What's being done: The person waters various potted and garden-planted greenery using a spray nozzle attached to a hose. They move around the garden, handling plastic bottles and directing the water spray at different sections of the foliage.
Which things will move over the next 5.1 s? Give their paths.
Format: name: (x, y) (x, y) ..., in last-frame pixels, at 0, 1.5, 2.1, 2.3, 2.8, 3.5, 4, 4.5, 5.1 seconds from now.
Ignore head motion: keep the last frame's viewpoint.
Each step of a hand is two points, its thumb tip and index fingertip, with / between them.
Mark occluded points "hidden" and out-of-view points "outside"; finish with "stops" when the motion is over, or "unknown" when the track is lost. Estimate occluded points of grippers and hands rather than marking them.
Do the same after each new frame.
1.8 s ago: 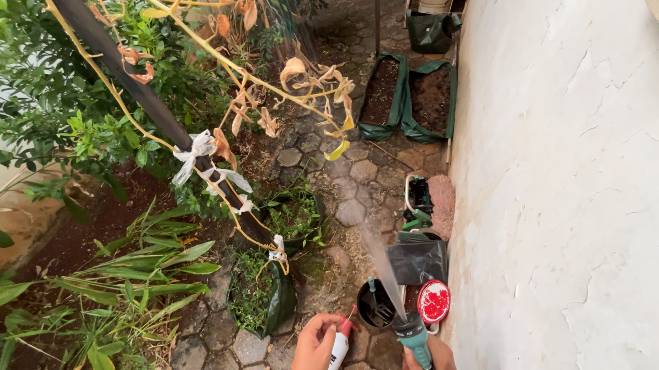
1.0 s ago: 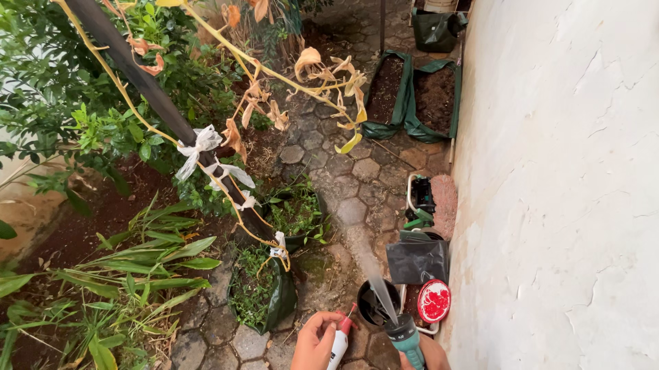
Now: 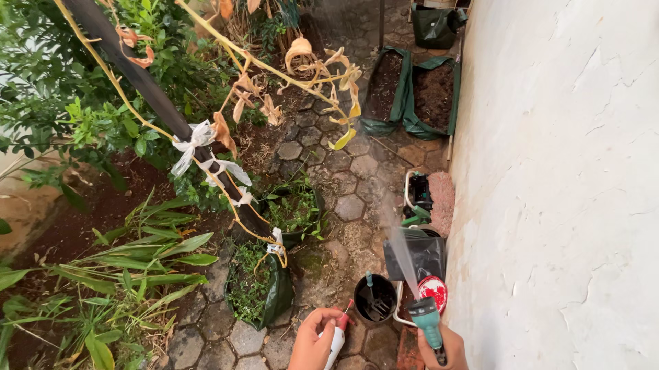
teal hose spray nozzle: (427, 322) (416, 326) (418, 316) (402, 321) (365, 286) (288, 321) (213, 305) (110, 275) (119, 268)
left hand: (332, 321)/(339, 317) (331, 323)/(338, 318) (332, 321)/(338, 316) (335, 319)/(339, 314) (358, 331)/(354, 318) outside/(255, 364) outside/(193, 369) outside/(161, 357) outside/(46, 352)
right hand: (422, 333)/(419, 324) (415, 340)/(414, 327) (416, 334)/(417, 331) (403, 337)/(403, 334) (365, 301)/(371, 300) (289, 337)/(298, 333) (210, 326)/(222, 324) (114, 301)/(129, 299) (121, 292)/(144, 284)

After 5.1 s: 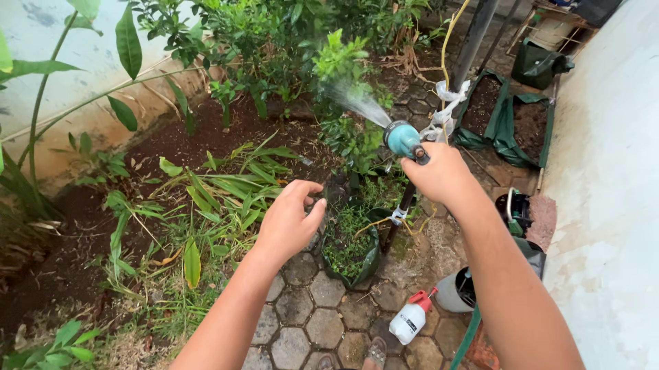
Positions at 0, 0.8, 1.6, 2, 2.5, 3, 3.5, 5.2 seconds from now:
teal hose spray nozzle: (405, 141) (393, 158) (372, 184) (367, 190) (379, 176) (362, 152) (349, 132) (160, 285)
left hand: (323, 202)/(319, 189) (304, 214)/(301, 206) (304, 248)/(302, 241) (303, 250)/(301, 243) (283, 245)/(281, 238) (244, 297)/(242, 289) outside (134, 303)/(146, 299)
right hand: (405, 161)/(412, 164) (394, 180)/(400, 180) (375, 203)/(383, 205) (369, 207)/(377, 207) (380, 195)/(388, 192) (353, 159)/(359, 154) (346, 145)/(352, 142) (150, 306)/(166, 299)

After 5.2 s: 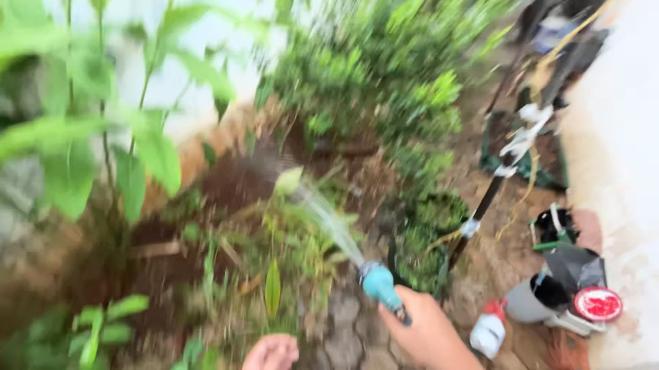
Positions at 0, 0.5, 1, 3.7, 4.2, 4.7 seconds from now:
teal hose spray nozzle: (381, 288) (410, 265) (410, 271) (475, 289) (496, 277) (494, 274)
right hand: (381, 306)/(387, 300) (410, 286)/(412, 278) (410, 294)/(415, 289) (464, 309)/(474, 318) (479, 298)/(481, 293) (476, 294)/(480, 300)

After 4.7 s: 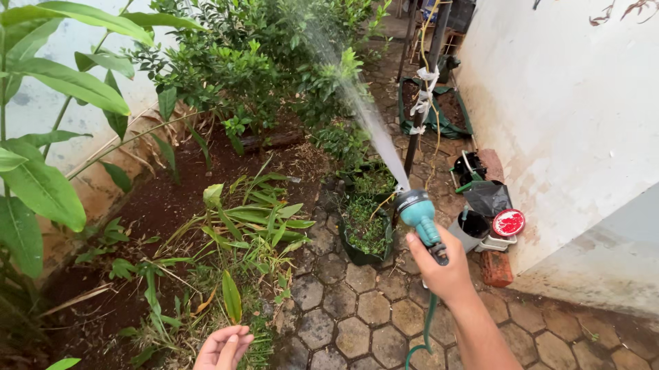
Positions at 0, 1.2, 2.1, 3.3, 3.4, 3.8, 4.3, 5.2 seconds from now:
teal hose spray nozzle: (420, 218) (410, 221) (398, 273) (390, 300) (390, 303) (401, 305) (397, 309) outside
left hand: (234, 338)/(237, 330) (232, 346)/(235, 337) (235, 356)/(240, 347) (256, 355)/(262, 346) (256, 354)/(262, 346) (260, 350)/(265, 341) (263, 344)/(268, 335) (313, 310)/(318, 306)
right hand: (411, 238)/(416, 243) (401, 245)/(402, 244) (398, 294)/(406, 295) (393, 319)/(402, 319) (393, 321)/(402, 322) (404, 323)/(412, 324) (400, 328)/(408, 330) outside

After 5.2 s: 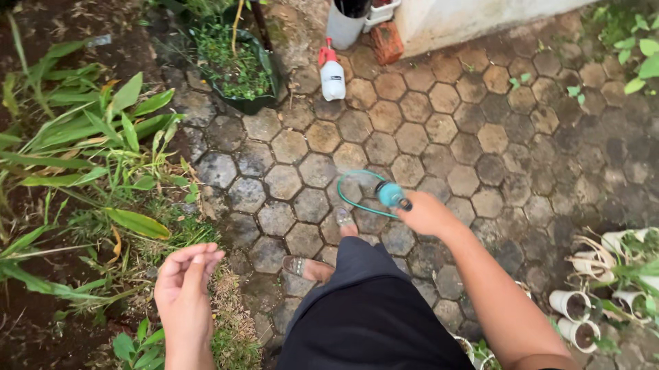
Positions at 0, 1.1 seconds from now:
teal hose spray nozzle: (391, 195) (453, 136)
left hand: (198, 256)/(201, 248) (309, 180)/(313, 175)
right hand: (395, 209)/(401, 207) (451, 152)/(457, 158)

